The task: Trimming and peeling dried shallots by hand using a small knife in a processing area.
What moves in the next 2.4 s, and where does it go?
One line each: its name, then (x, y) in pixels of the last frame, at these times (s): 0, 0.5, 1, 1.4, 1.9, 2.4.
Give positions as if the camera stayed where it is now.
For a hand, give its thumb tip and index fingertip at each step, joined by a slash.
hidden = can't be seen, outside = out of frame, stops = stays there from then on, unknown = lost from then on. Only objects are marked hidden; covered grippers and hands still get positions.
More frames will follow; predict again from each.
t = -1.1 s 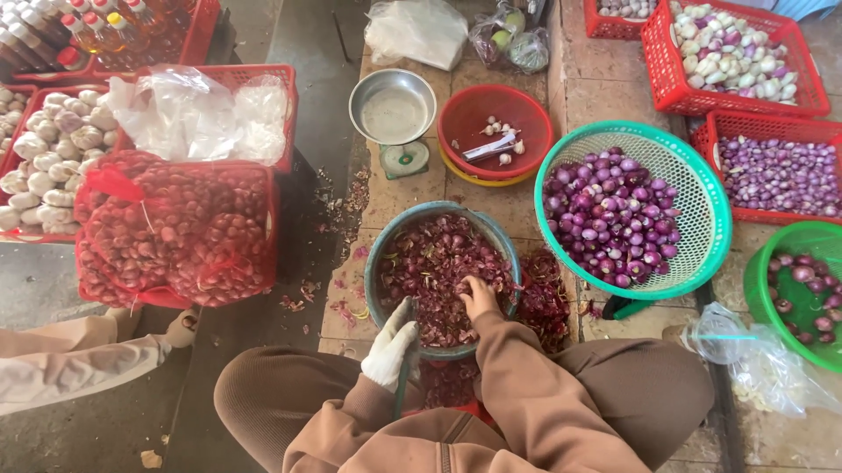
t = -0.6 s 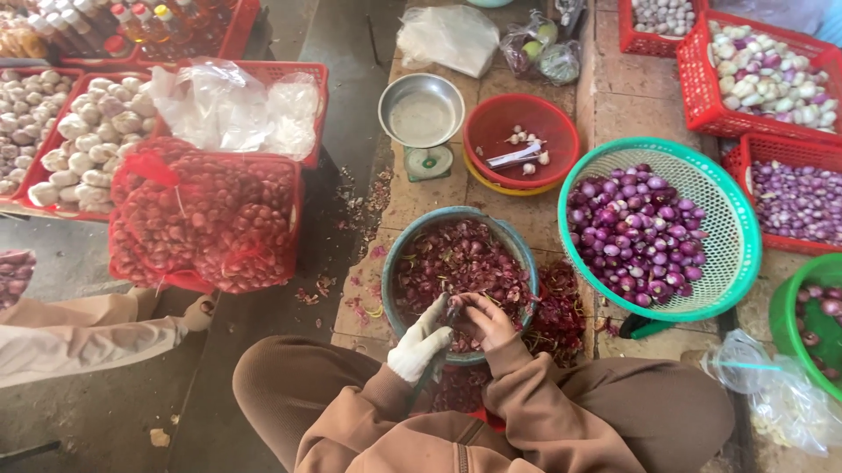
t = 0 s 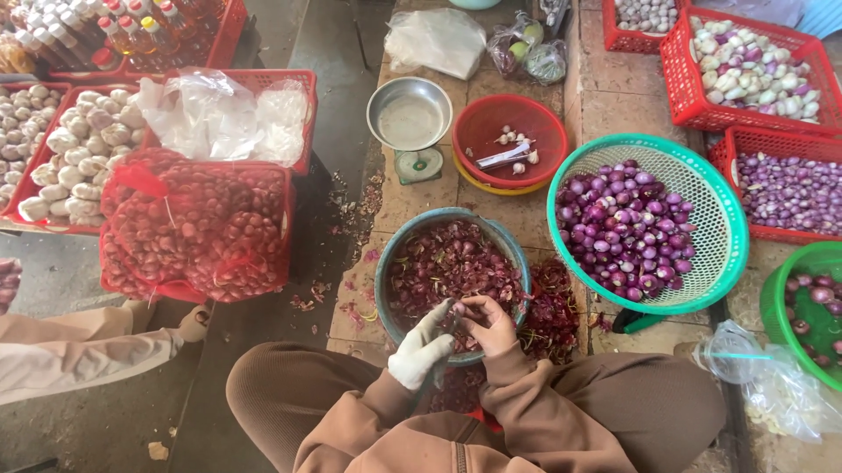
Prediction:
left hand: (448, 344)/(450, 302) (441, 326)/(456, 309) (443, 340)/(438, 292) (442, 341)/(447, 299) (442, 328)/(442, 311) (438, 324)/(443, 306)

